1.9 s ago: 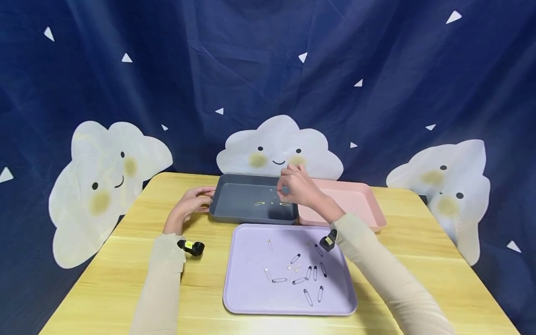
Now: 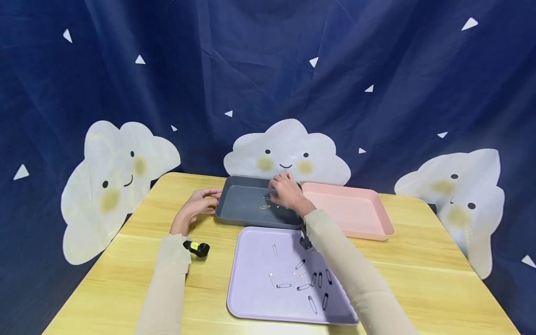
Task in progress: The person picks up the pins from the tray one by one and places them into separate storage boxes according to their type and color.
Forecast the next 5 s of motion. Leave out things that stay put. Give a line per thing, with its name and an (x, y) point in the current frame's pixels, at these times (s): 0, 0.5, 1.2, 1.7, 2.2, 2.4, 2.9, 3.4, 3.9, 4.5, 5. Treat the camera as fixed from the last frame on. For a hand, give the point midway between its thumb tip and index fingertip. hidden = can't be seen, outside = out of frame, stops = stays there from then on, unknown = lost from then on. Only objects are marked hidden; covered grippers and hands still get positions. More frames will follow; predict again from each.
right hand: (270, 192) (265, 191) (269, 203) (275, 226) (275, 245) (276, 249) (275, 253) (276, 250) (273, 249) (277, 249) (283, 259)

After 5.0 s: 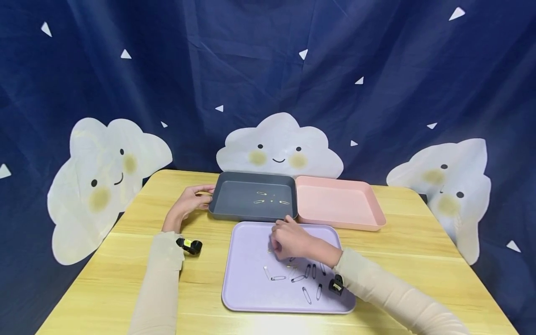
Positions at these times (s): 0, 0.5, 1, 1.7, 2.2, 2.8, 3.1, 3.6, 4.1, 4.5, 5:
gold safety pin: (271, 247) (271, 247) (272, 247) (272, 249) (271, 249) (270, 248) (269, 243) (271, 225) (268, 207) (271, 200) (272, 199)
right hand: (277, 253) (277, 253) (277, 253) (278, 253) (277, 252) (275, 250) (275, 246) (272, 227) (274, 209) (275, 203) (278, 199)

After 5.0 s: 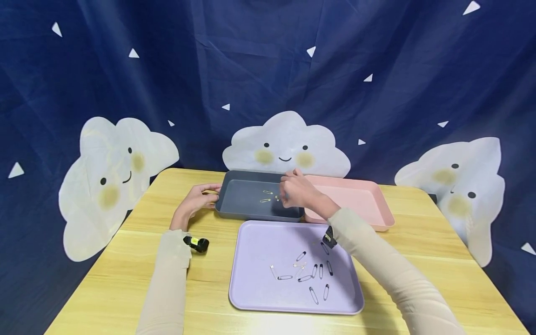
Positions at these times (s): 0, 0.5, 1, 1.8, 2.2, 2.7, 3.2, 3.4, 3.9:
right hand: (284, 198) (282, 202) (281, 203) (279, 204) (279, 203) (282, 202) (281, 218) (281, 227) (275, 255)

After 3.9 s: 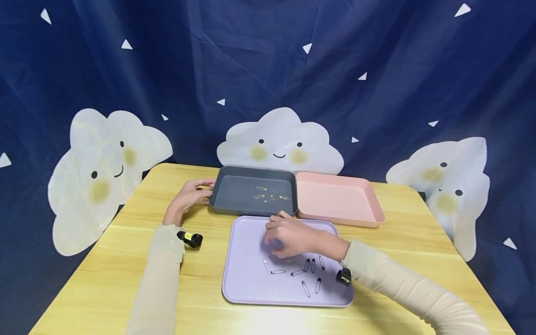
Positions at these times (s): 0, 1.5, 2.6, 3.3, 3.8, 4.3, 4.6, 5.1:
gold safety pin: (266, 266) (266, 262) (266, 262) hidden hidden hidden (270, 248) (270, 232)
right hand: (269, 251) (270, 265) (270, 264) (270, 262) (270, 262) (270, 256) (271, 247) (270, 232)

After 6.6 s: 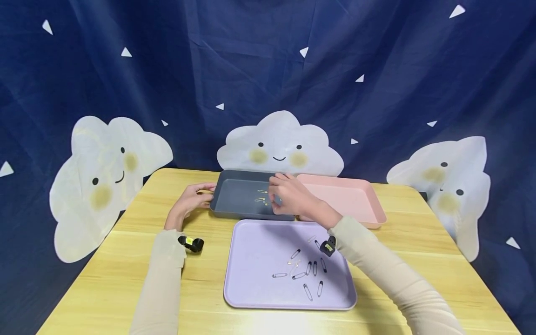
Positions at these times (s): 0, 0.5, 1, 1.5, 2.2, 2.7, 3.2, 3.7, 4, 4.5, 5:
gold safety pin: (271, 204) (269, 198) (264, 192) (256, 193) (248, 197) (247, 200) (246, 202) stops
right hand: (273, 203) (271, 197) (266, 190) (260, 195) (256, 196) (255, 199) (254, 201) (252, 202) (253, 201) (258, 202) (270, 205)

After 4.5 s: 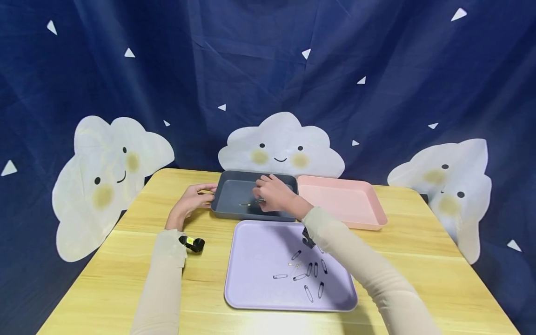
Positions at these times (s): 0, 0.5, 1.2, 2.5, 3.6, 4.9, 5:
right hand: (259, 202) (271, 205) (298, 224) (312, 242) (314, 242) (309, 240) (306, 238)

